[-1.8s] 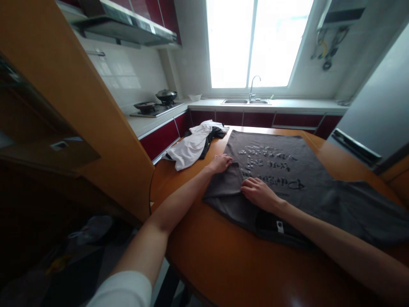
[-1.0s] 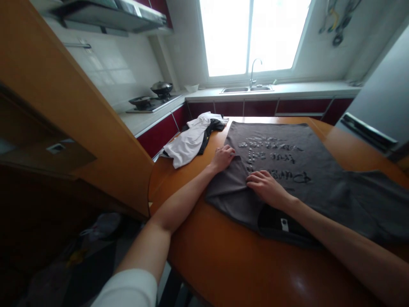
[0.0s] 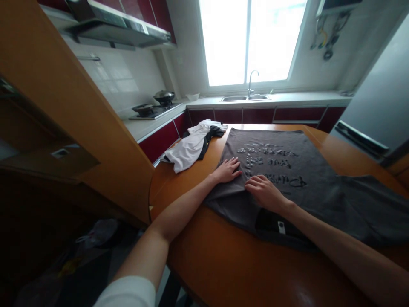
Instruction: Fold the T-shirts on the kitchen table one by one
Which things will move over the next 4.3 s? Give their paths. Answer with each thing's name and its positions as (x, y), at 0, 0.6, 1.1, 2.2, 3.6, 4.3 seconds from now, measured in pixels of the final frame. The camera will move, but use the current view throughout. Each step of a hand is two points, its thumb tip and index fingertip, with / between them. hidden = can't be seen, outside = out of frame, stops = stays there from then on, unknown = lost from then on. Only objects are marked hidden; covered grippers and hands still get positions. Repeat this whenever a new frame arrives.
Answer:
left hand: (242, 172)/(242, 164) (236, 165)/(241, 161) (237, 166)/(236, 159) (228, 158)/(233, 155) (241, 174)/(242, 164) (241, 174)/(242, 164)
right hand: (252, 192)/(247, 193) (251, 188)/(245, 189) (245, 193)/(238, 187) (245, 194)/(239, 189) (215, 228)/(207, 216) (211, 211)/(209, 208)

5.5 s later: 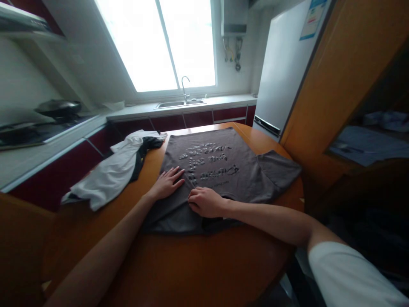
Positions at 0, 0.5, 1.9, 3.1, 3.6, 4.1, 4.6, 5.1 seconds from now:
right hand: (189, 206)/(192, 207) (191, 200)/(188, 197) (273, 189)/(269, 178) (270, 157)/(262, 151) (260, 146)/(255, 144) unknown

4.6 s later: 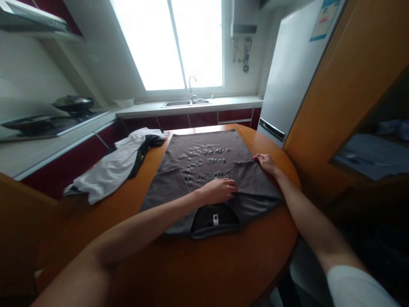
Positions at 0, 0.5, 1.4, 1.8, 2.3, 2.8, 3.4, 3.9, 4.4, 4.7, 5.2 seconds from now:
left hand: (232, 195)/(237, 193) (229, 185)/(232, 187) (243, 169)/(246, 161) (239, 176)/(240, 164) (182, 179)/(181, 170) (180, 183)/(177, 172) (173, 180)/(169, 171) (179, 183)/(177, 172) (180, 184)/(177, 173) unknown
right hand: (255, 153)/(252, 159) (256, 153)/(252, 159) (249, 162)/(249, 161) (250, 162)/(249, 159) (234, 165)/(238, 157) (237, 164)/(244, 156) (241, 164)/(250, 156) (230, 170)/(235, 161) (231, 172)/(235, 165) unknown

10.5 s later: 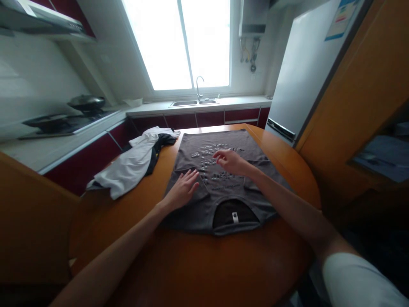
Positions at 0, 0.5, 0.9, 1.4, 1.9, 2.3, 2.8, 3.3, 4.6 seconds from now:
left hand: (199, 183)/(200, 173) (207, 192)/(205, 179) (207, 193)/(206, 179) (207, 193)/(205, 180) (207, 193)/(205, 179) (213, 204)/(210, 203) (216, 227)/(209, 223) (182, 236)/(189, 224) (153, 224)/(173, 214)
right hand: (219, 162)/(213, 160) (243, 170)/(247, 162) (242, 170)/(246, 162) (242, 171)/(246, 164) (242, 172)/(245, 165) (242, 172)/(245, 165) (242, 172)/(245, 165) (266, 197)/(262, 192) (298, 202)/(287, 198)

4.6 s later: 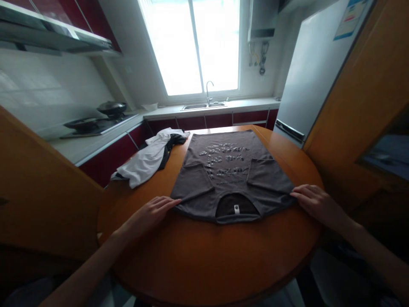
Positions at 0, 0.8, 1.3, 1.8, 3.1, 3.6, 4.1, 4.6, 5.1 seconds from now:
dark grey T-shirt with lettering: (228, 168) (229, 178) (224, 188) (224, 168) stops
left hand: (164, 210)/(181, 202) (154, 220)/(164, 221) (143, 211)/(151, 209) (174, 173)/(174, 173) (202, 163)/(204, 158) (223, 172)/(221, 162) unknown
right hand: (300, 199)/(290, 195) (307, 208)/(300, 208) (309, 190)/(304, 189) (269, 163)/(269, 166) (252, 152)/(250, 150) (229, 167)/(230, 159) (245, 161)/(248, 152) (256, 161)/(261, 156) (261, 158)/(264, 150)

